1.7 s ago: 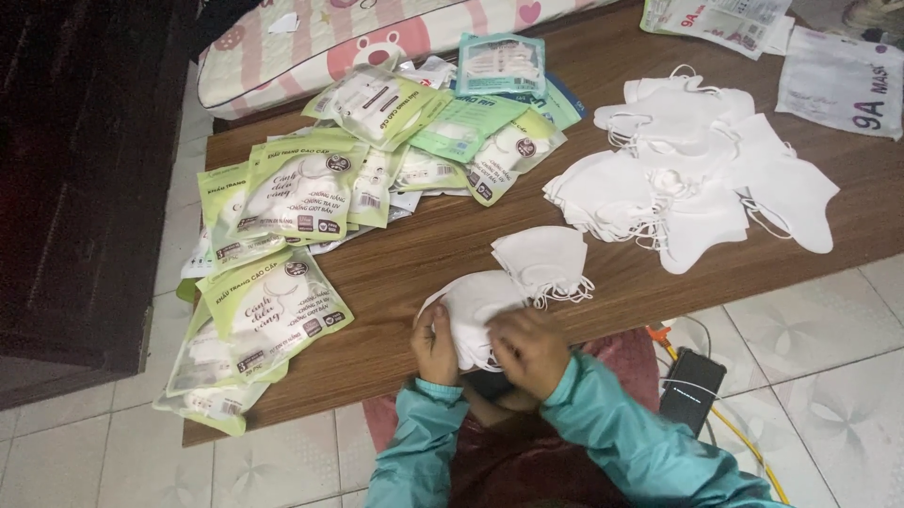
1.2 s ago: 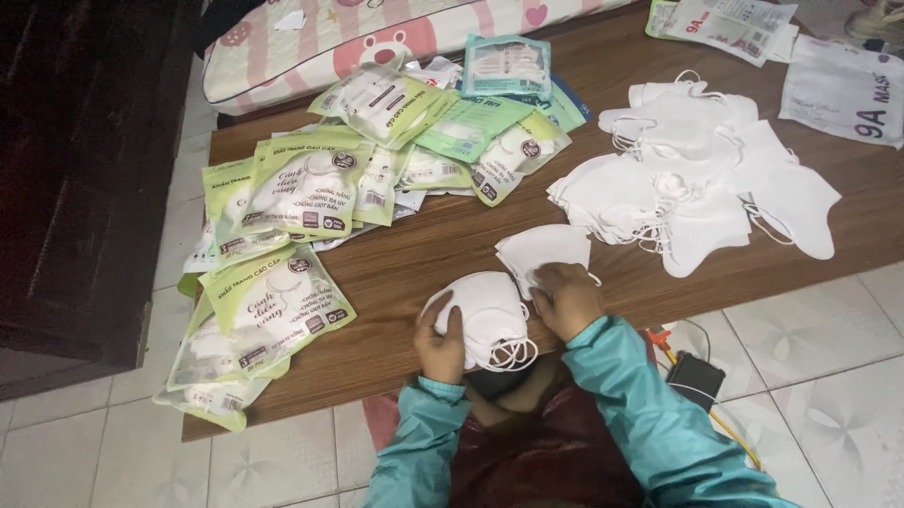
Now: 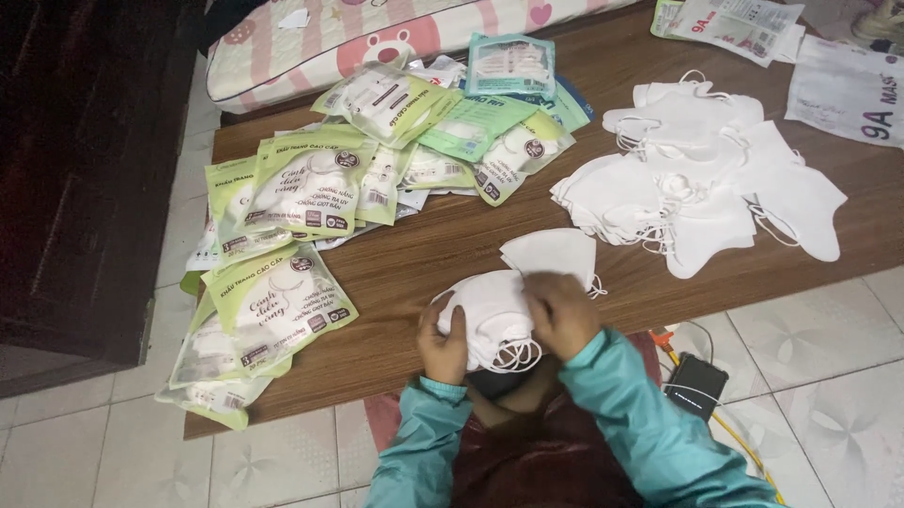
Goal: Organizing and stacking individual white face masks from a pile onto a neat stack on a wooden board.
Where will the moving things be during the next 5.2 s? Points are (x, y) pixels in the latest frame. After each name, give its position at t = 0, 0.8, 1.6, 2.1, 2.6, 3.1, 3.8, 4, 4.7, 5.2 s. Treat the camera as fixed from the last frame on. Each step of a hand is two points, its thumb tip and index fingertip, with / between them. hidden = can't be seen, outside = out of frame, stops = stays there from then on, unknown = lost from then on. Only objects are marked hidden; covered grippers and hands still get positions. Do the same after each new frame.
white face mask: (552, 255) (546, 255) (494, 305) (493, 302) hidden hidden hidden hidden hidden hidden
white face mask: hidden hidden (553, 254) (551, 249) (491, 301) (489, 300) hidden hidden hidden hidden
white face mask: hidden hidden hidden hidden (544, 256) (542, 257) (488, 279) (483, 285) (485, 288) hidden
white face mask: hidden hidden hidden hidden hidden hidden (540, 258) (540, 258) (550, 251) (478, 288)
left hand: (459, 308)/(453, 293) (458, 310)/(456, 295) (458, 307)/(455, 294) (457, 308)/(457, 296) (459, 303)/(460, 296) (453, 301)/(451, 294) (452, 289)/(458, 282) (467, 291)/(461, 278) (454, 295)/(450, 276) (457, 298)/(439, 278)
right hand: (525, 299)/(523, 288) (559, 295)/(556, 252) (518, 306)/(513, 293) (555, 280)/(557, 269) (534, 318)/(533, 307) (533, 296)/(545, 275) (515, 304)/(515, 301) (488, 327)/(480, 320) (556, 279)/(561, 268) (499, 306)/(497, 296)

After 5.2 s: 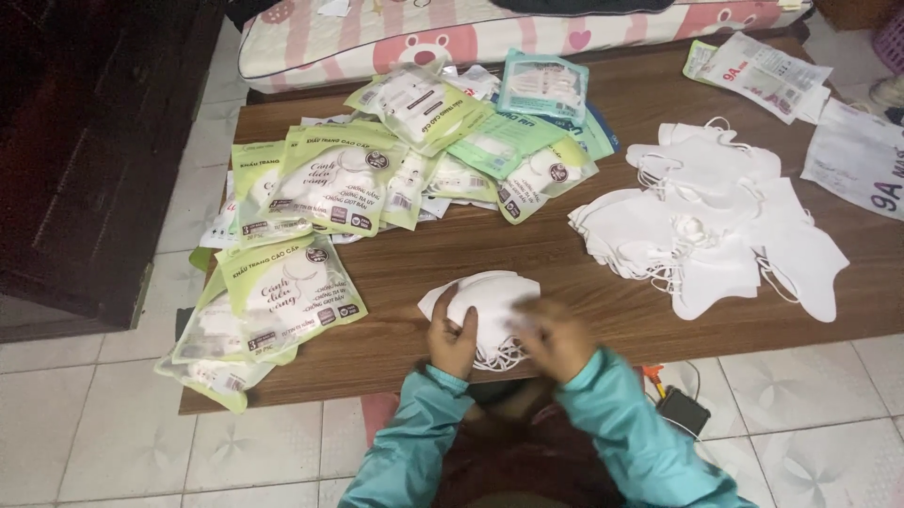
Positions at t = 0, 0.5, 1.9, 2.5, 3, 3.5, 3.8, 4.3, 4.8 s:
white face mask: hidden (626, 225) (628, 227) (496, 302) (500, 307) (500, 307) hidden hidden hidden
white face mask: hidden hidden hidden (621, 227) (626, 226) (555, 261) (498, 300) (504, 306) (504, 306)
left hand: (471, 310)/(456, 288) (475, 312)/(476, 302) stops
right hand: (514, 326)/(512, 315) (616, 258)/(619, 245) (624, 252)/(625, 241) (482, 341)/(482, 327) (617, 263)/(623, 242) (564, 285)/(568, 273) (486, 341)/(487, 326) (612, 273)/(622, 250) (616, 273)/(624, 259)

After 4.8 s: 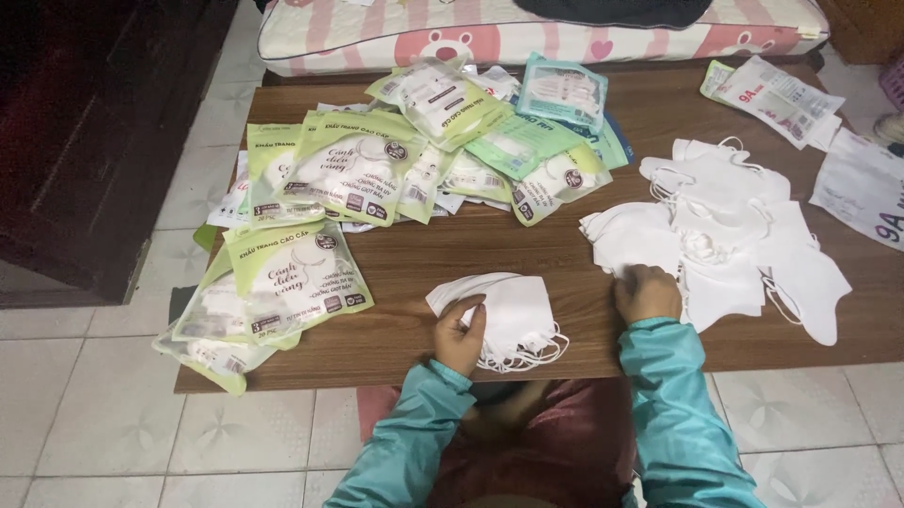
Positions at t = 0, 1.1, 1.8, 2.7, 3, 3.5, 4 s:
white face mask: (633, 240) (519, 298) (511, 309) (511, 309) hidden hidden hidden
white face mask: hidden (634, 239) (631, 237) (622, 246) (517, 299) (515, 307) (515, 307)
right hand: (621, 283)/(630, 270) (534, 323)/(537, 308) (637, 280)/(636, 255) (624, 273)/(624, 270) (523, 326)/(527, 316) (603, 280)/(612, 259) (632, 261)/(631, 256)

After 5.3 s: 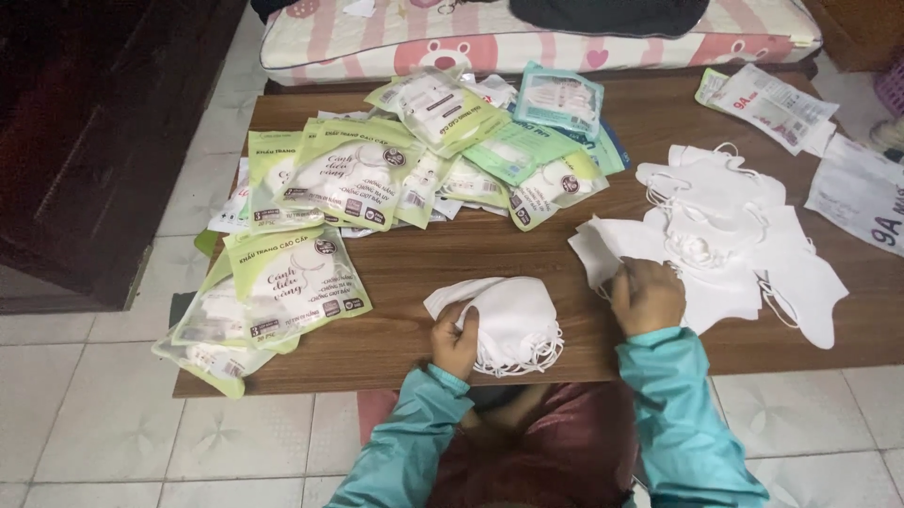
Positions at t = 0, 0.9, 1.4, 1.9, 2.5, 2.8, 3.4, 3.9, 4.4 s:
white face mask: (619, 246) (510, 312) (510, 312) hidden hidden hidden hidden hidden hidden
white face mask: hidden (614, 249) (549, 275) (510, 314) (510, 314) (510, 314) (510, 314) (510, 314) hidden
white face mask: hidden hidden (621, 245) (621, 245) (619, 246) (619, 246) (613, 251) (607, 254) (517, 314)
right hand: (621, 272)/(623, 262) (595, 292)/(601, 272) (563, 300)/(570, 299) (589, 276)/(597, 268) (627, 276)/(624, 266) (622, 268)/(630, 252) (604, 274)/(620, 262) (613, 267)/(619, 264) (540, 296)/(540, 284)

